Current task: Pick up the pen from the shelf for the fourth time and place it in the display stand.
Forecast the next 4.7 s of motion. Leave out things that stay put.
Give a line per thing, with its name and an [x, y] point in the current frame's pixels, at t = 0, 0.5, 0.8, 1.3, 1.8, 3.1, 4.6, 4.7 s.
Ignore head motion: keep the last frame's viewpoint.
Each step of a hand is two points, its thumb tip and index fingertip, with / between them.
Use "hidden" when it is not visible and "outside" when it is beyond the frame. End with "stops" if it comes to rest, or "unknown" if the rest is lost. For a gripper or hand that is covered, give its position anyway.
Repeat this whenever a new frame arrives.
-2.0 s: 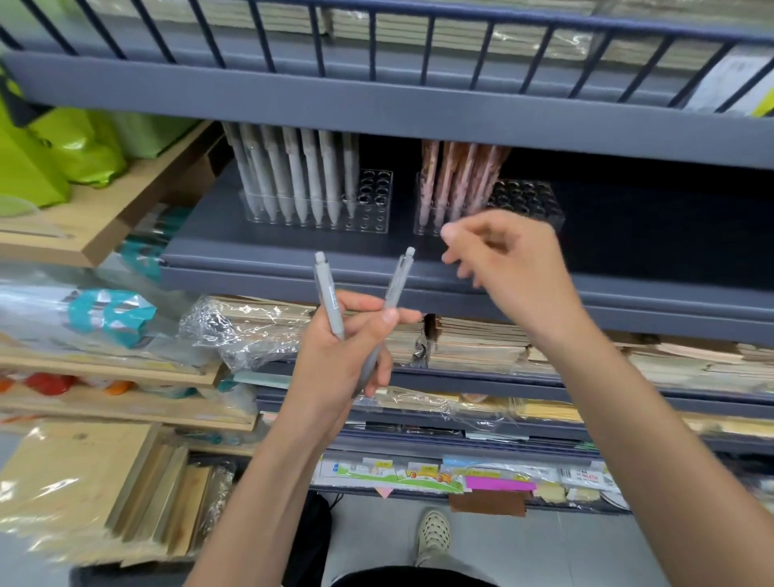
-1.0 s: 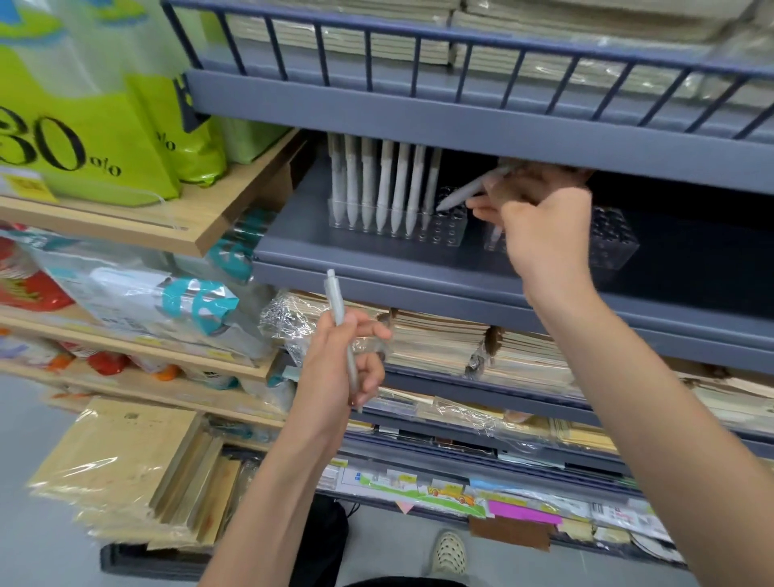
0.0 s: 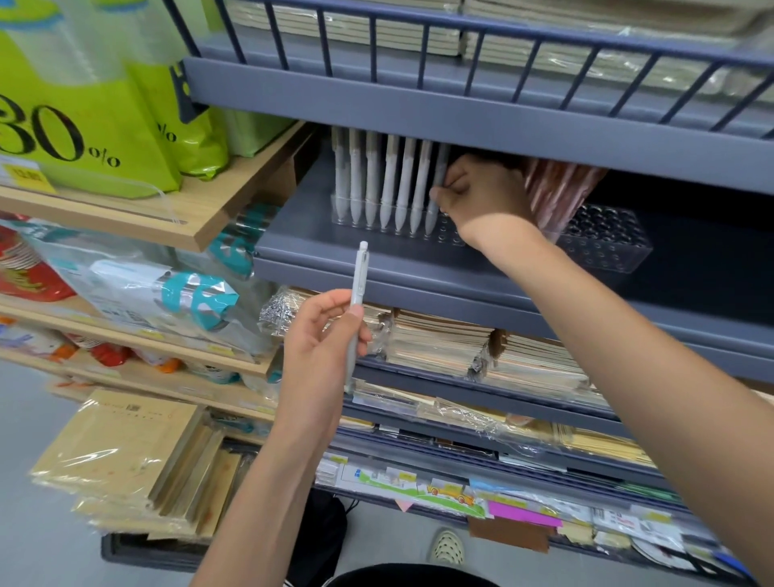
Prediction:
gray pen: [357, 309] [361, 289] [375, 255] [492, 206] [477, 168] hidden hidden hidden
left hand: [356, 309]/[357, 296] [357, 298]/[360, 280] [367, 272]/[361, 257] [369, 206]/[326, 165] [380, 215]/[359, 174] [371, 211]/[325, 155] outside outside
right hand: [435, 181]/[444, 185] [437, 187]/[441, 189] [448, 173]/[442, 188] [542, 190]/[532, 188] [490, 166]/[500, 171] [474, 181]/[478, 161] outside outside

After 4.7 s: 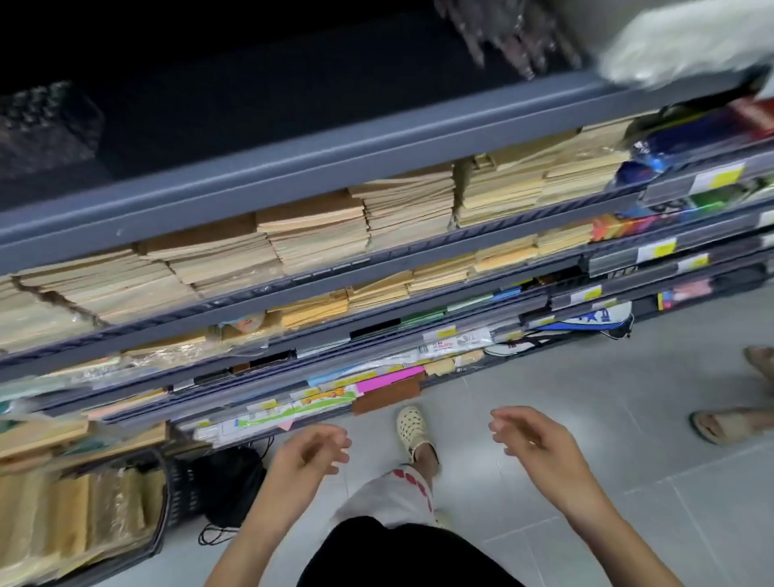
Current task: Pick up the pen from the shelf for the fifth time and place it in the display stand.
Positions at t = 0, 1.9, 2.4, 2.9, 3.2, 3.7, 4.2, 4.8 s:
bunch of gray and pink pens: hidden hidden hidden [361, 44] [338, 63] [386, 56] [396, 49] [388, 72]
pink patterned pen: hidden hidden [477, 43] [462, 43] [481, 21] hidden hidden hidden
right hand: [494, 429]/[488, 419] [548, 119]/[544, 91] [548, 101]/[544, 93] [468, 70]/[475, 59] [494, 61]/[494, 13] [433, 61]/[439, 11] [427, 74]/[407, 8] [419, 7]/[410, 24]

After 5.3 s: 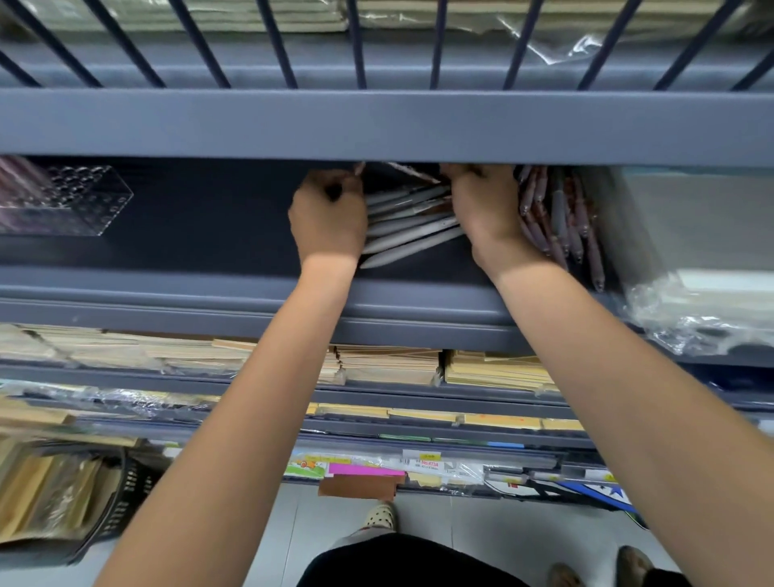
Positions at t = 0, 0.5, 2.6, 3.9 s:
left hand: [343, 178]/[352, 181] [359, 187]/[362, 177] [381, 174]/[382, 184] [354, 168]/[383, 176]
right hand: [447, 162]/[444, 149] [442, 184]/[415, 176] [443, 171]/[426, 169] [441, 166]/[424, 166]

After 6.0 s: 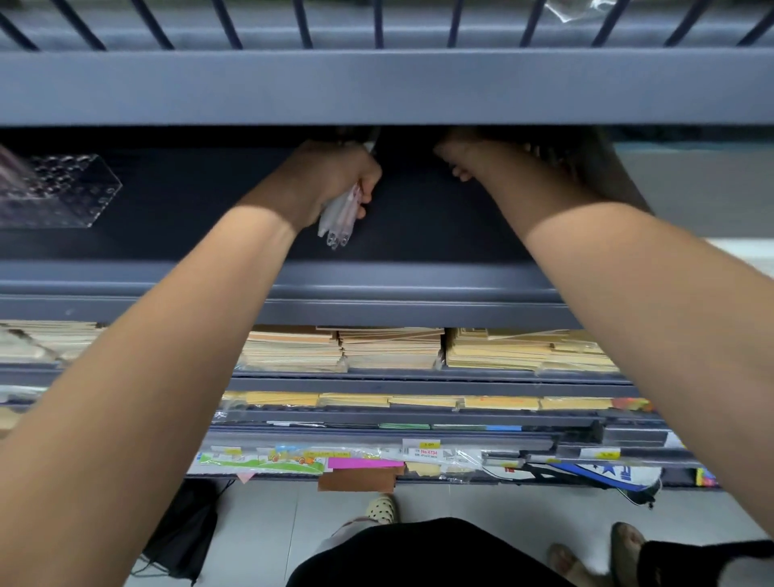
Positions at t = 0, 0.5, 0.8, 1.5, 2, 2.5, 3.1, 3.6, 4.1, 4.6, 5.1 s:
bunch of gray and pink pens: [345, 203] [357, 218] [346, 300] outside outside outside outside outside outside outside outside
pink patterned pen: hidden [486, 201] [539, 259] [64, 432] outside outside outside hidden hidden hidden hidden
left hand: [365, 197]/[365, 195] [380, 224]/[381, 224] [390, 303]/[386, 286] outside outside outside outside outside outside outside outside

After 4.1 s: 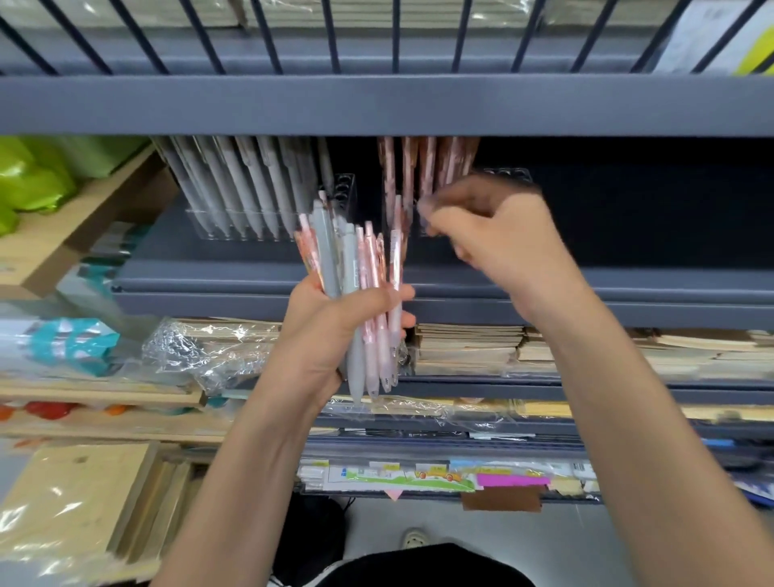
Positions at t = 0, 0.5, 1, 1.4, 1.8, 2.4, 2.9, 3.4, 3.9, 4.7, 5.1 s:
bunch of gray and pink pens: [357, 297] [336, 295] [325, 304] [326, 307] [343, 313] [355, 317] [376, 314] [370, 305] [361, 305] [395, 310] [353, 289]
pink patterned pen: [395, 272] [538, 178] [473, 182] [466, 183] [471, 180] stops
pink patterned pen: hidden hidden hidden hidden [370, 316] [394, 306] [452, 242] [531, 151] [519, 158] [495, 170] [495, 170]
pink patterned pen: hidden hidden hidden hidden hidden hidden hidden [401, 310] [395, 308] [444, 308] [512, 234]
gray pen: hidden hidden hidden hidden hidden hidden hidden hidden [376, 274] [426, 279] [379, 266]
left hand: [410, 297]/[388, 273] [379, 292]/[369, 278] [368, 289]/[355, 275] [369, 290]/[353, 279] [388, 306]/[377, 295] [401, 309]/[386, 297] [420, 312]/[408, 294] [409, 303]/[428, 301] [402, 298]/[401, 282] [440, 301]/[452, 284] [387, 271]/[388, 257]
right hand: [421, 206]/[422, 212] [564, 157]/[564, 162] [480, 153]/[491, 165] [468, 150]/[487, 166] [452, 173]/[458, 183] [431, 219]/[429, 220] [449, 233]/[443, 239] [543, 153]/[536, 147] [475, 149]/[481, 142] [452, 268]/[451, 267] [553, 196]/[554, 192]

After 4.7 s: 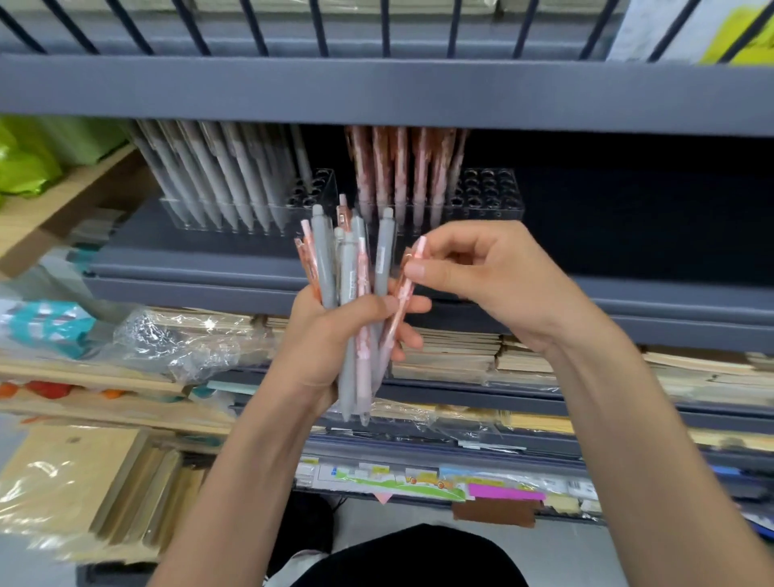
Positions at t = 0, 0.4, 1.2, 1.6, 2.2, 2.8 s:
bunch of gray and pink pens: [348, 309] [313, 285] [283, 312] [288, 311] [301, 308] [191, 308]
pink patterned pen: [399, 309] [474, 235] [460, 166] [457, 168] hidden hidden
gray pen: [382, 278] [342, 262] [319, 290] [326, 289] [348, 281] [347, 159]
left hand: [397, 302]/[410, 284] [349, 268]/[354, 255] [328, 292]/[317, 282] [329, 291]/[326, 283] [349, 296]/[339, 285] [233, 267]/[223, 276]
right hand: [407, 267]/[408, 267] [518, 196]/[517, 192] [482, 121]/[485, 107] [479, 119]/[469, 120] [340, 230]/[339, 232] [367, 158]/[366, 138]

